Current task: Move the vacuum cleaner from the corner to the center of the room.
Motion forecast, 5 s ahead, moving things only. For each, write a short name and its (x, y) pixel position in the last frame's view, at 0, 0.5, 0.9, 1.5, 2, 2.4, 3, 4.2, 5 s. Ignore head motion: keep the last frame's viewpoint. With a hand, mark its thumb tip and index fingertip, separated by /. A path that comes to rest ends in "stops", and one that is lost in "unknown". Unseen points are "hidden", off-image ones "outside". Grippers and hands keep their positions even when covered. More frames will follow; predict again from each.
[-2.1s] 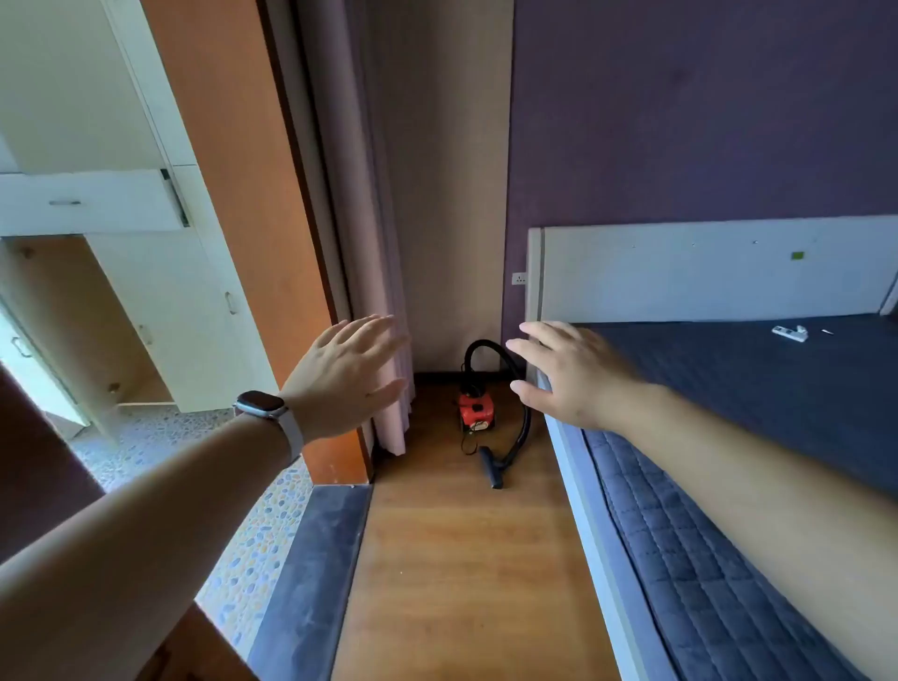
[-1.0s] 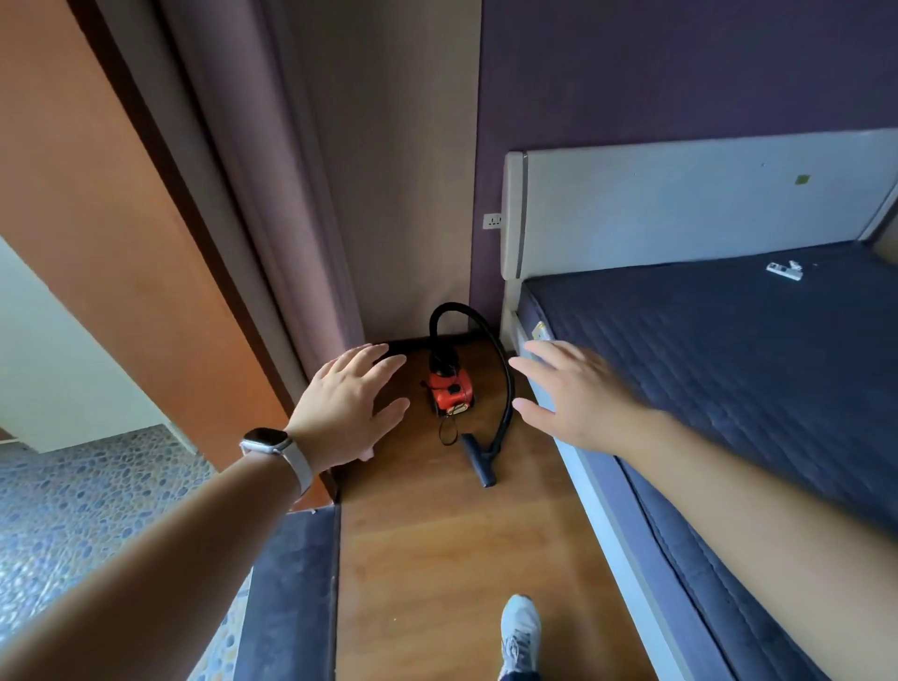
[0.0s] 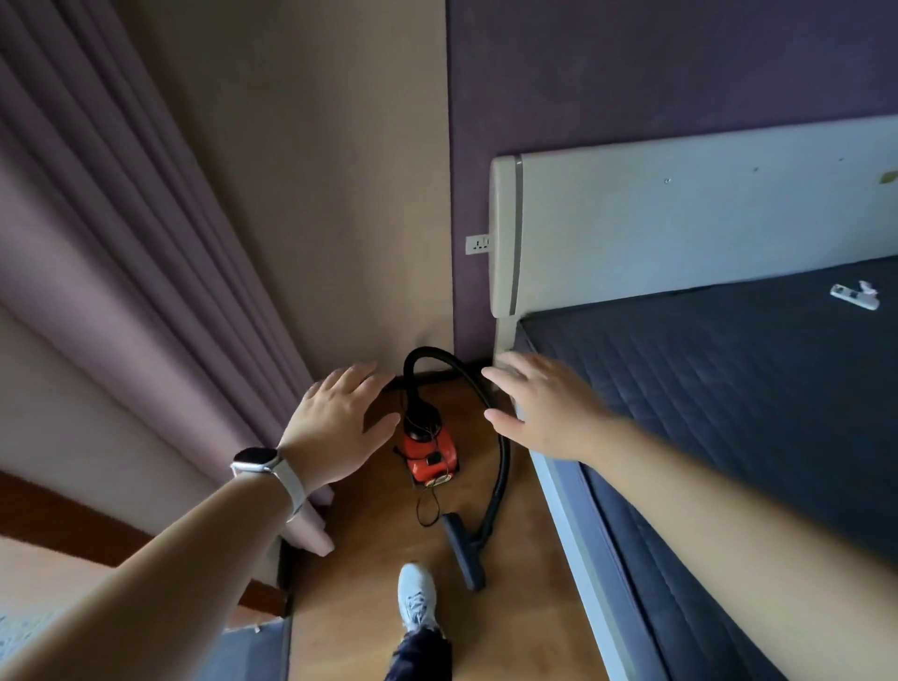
red and black vacuum cleaner: (428, 447) (428, 447) (428, 447) (428, 447) (428, 447) (428, 447) (428, 447) (431, 444) (410, 406)
black ribbed vacuum hose: (491, 404) (491, 404) (491, 404) (491, 404) (491, 404) (491, 404) (474, 381) (467, 380) (459, 304)
left hand: (396, 411)/(388, 367) (391, 291)/(391, 277) (402, 307)/(395, 301) (442, 398)/(433, 406) (440, 413)/(418, 407) (432, 410)/(410, 407) (426, 411)/(396, 402) (427, 414)/(423, 416) (404, 364)/(401, 364)
right hand: (490, 411)/(488, 369) (453, 289)/(462, 278) (458, 304)/(466, 299) (475, 385)/(475, 372) (477, 402)/(485, 379) (479, 415)/(490, 405) (479, 426)/(484, 424) (474, 422)/(478, 421) (461, 374)/(465, 371)

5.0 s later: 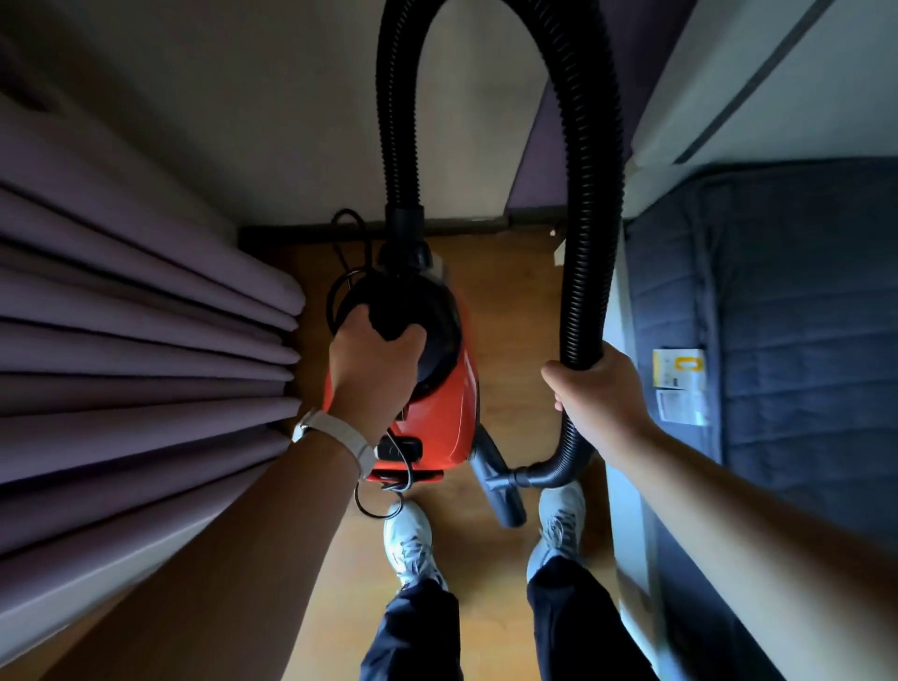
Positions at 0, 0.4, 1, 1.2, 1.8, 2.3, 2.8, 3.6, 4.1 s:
red and black vacuum cleaner: (417, 379) (361, 471) outside hidden hidden hidden hidden hidden hidden
left hand: (409, 329)/(400, 327) (344, 354)/(320, 358) unknown
right hand: (553, 375)/(567, 378) (697, 502)/(714, 516) unknown

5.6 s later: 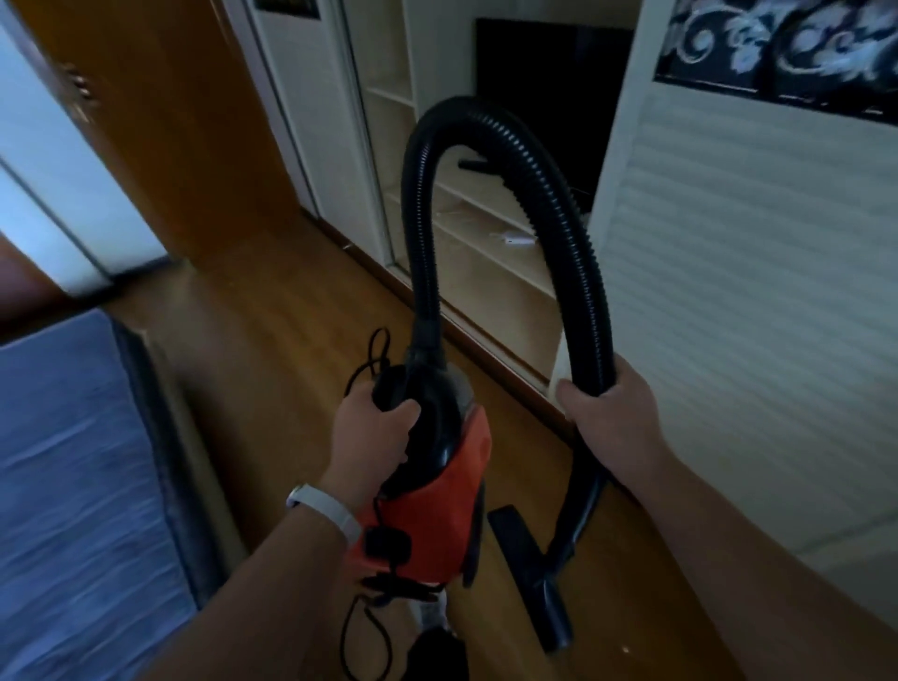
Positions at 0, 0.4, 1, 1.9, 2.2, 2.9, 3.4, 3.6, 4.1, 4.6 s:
red and black vacuum cleaner: (424, 477) (345, 342) (259, 268) (150, 225) (102, 200) (63, 174) (33, 165) (13, 165) outside outside
black ribbed vacuum hose: (561, 239) (431, 165) (306, 115) (149, 104) (107, 75) (61, 76) (11, 77) outside outside outside
left hand: (407, 406)/(406, 404) (336, 298)/(335, 294) (240, 232)/(240, 231) (124, 201)/(123, 206) (89, 179)/(85, 181) (45, 159)/(42, 159) (8, 149)/(5, 153) outside outside outside
right hand: (558, 384)/(579, 384) (437, 265)/(451, 266) (327, 190)/(335, 194) (180, 152)/(187, 153) (132, 127)/(142, 133) (86, 117)/(91, 117) (49, 117)/(51, 115) (27, 118)/(31, 115) outside outside

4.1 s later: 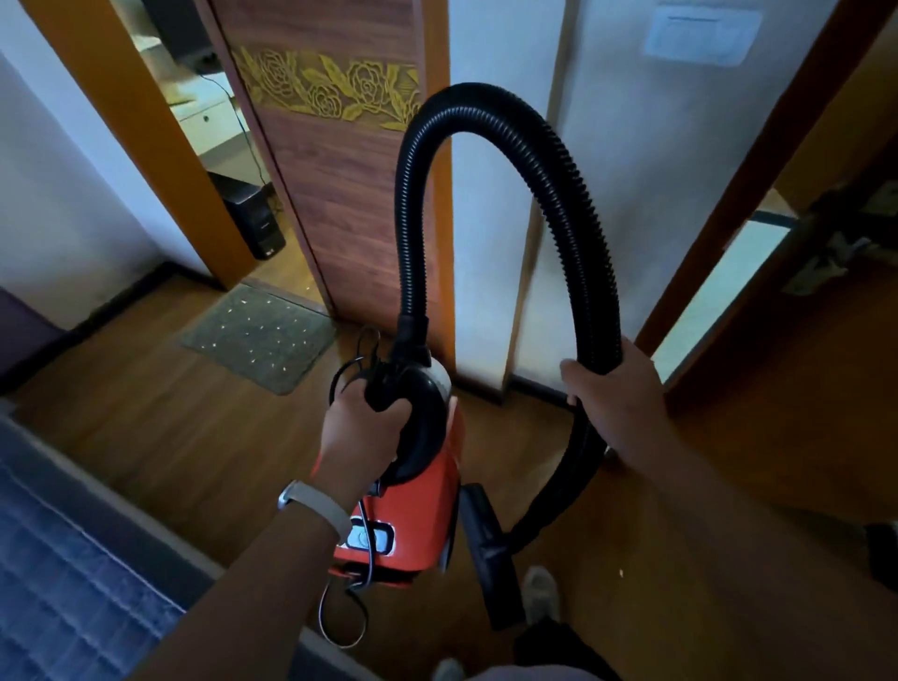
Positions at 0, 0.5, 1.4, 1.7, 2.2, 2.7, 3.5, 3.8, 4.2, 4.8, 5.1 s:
red and black vacuum cleaner: (407, 475) (450, 282) (126, 208) (88, 196) (53, 151) outside outside outside outside outside outside
black ribbed vacuum hose: (575, 225) (488, 96) (137, 57) (88, 61) (22, 36) outside outside outside outside outside (14, 151)
left hand: (400, 403)/(390, 404) (377, 310)/(367, 308) (137, 263)/(132, 261) (95, 254)/(91, 253) (45, 216)/(42, 219) outside outside outside outside outside (20, 228)/(16, 227)
right hand: (564, 371)/(576, 372) (482, 250)/(495, 240) (233, 193)/(247, 200) (191, 188)/(197, 184) (118, 154)/(126, 151) (19, 155)/(24, 150) outside outside outside (13, 183)/(18, 181) (64, 219)/(67, 218)

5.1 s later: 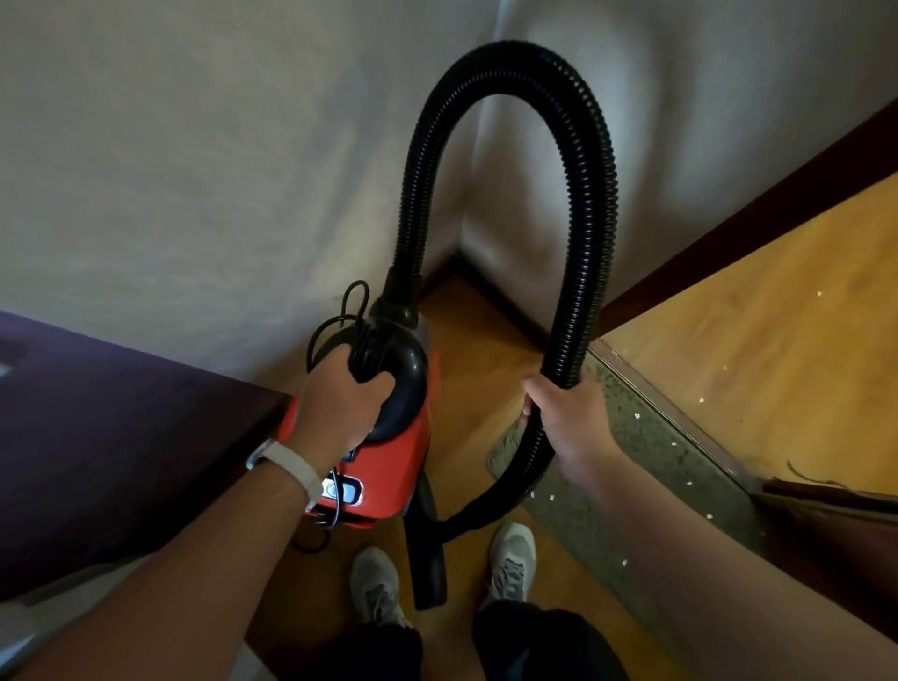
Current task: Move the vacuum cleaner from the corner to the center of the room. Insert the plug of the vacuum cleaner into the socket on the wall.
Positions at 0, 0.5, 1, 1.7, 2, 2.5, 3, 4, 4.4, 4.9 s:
red and black vacuum cleaner: (376, 428) (393, 391) (409, 385) stops
black ribbed vacuum hose: (592, 197) (525, 266) (511, 285) (515, 299) (517, 315) stops
black power plug with cord: hidden hidden hidden hidden hidden (378, 377) (382, 367) (367, 374) (391, 406) (381, 325)
left hand: (379, 375)/(374, 377) (405, 357)/(398, 363) (419, 358)/(412, 361) (409, 359)/(408, 365) (377, 367)/(382, 380) (376, 382)/(381, 399) (345, 394)/(355, 411) (336, 329)/(380, 347) (364, 355)/(374, 365) (347, 423)/(355, 441)
right hand: (523, 386)/(534, 386) (492, 355)/(499, 357) (489, 349)/(493, 353) (493, 352)/(512, 341) (478, 357)/(494, 334) (383, 359)/(370, 374) (378, 348)/(389, 360) (374, 373)/(396, 400) (394, 401)/(392, 411) (422, 301)/(405, 313)

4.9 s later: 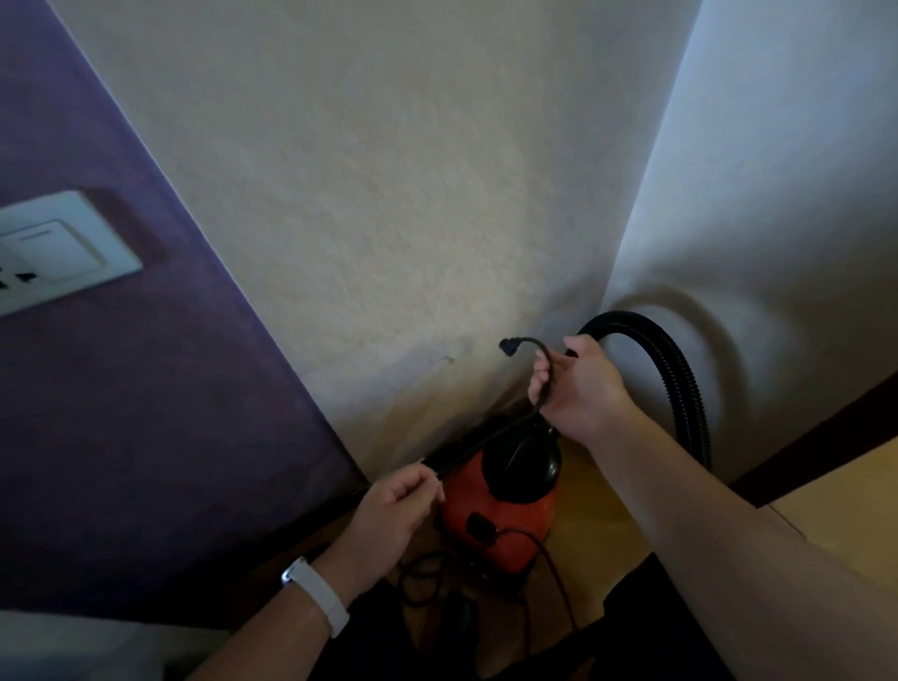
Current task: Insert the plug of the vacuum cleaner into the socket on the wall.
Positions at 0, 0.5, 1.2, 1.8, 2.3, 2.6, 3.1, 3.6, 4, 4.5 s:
black power plug with cord: (509, 345) (580, 264) (246, 361) (47, 311) (29, 293) (21, 288) stops
left hand: (434, 477)/(439, 506) (353, 440)/(318, 482) (191, 383)/(136, 429) (12, 377)/outside outside outside outside (76, 416)/(76, 387) (241, 396)/(221, 391) (257, 509)/(250, 480)
right hand: (559, 343)/(536, 350) (591, 282)/(563, 298) (238, 365)/(255, 391) (26, 314)/(51, 343) (18, 302)/(34, 325) (29, 310)/(23, 317) (8, 291)/(5, 308) (46, 311)/(106, 340) (293, 373)/(309, 345) (360, 425)/(363, 398)

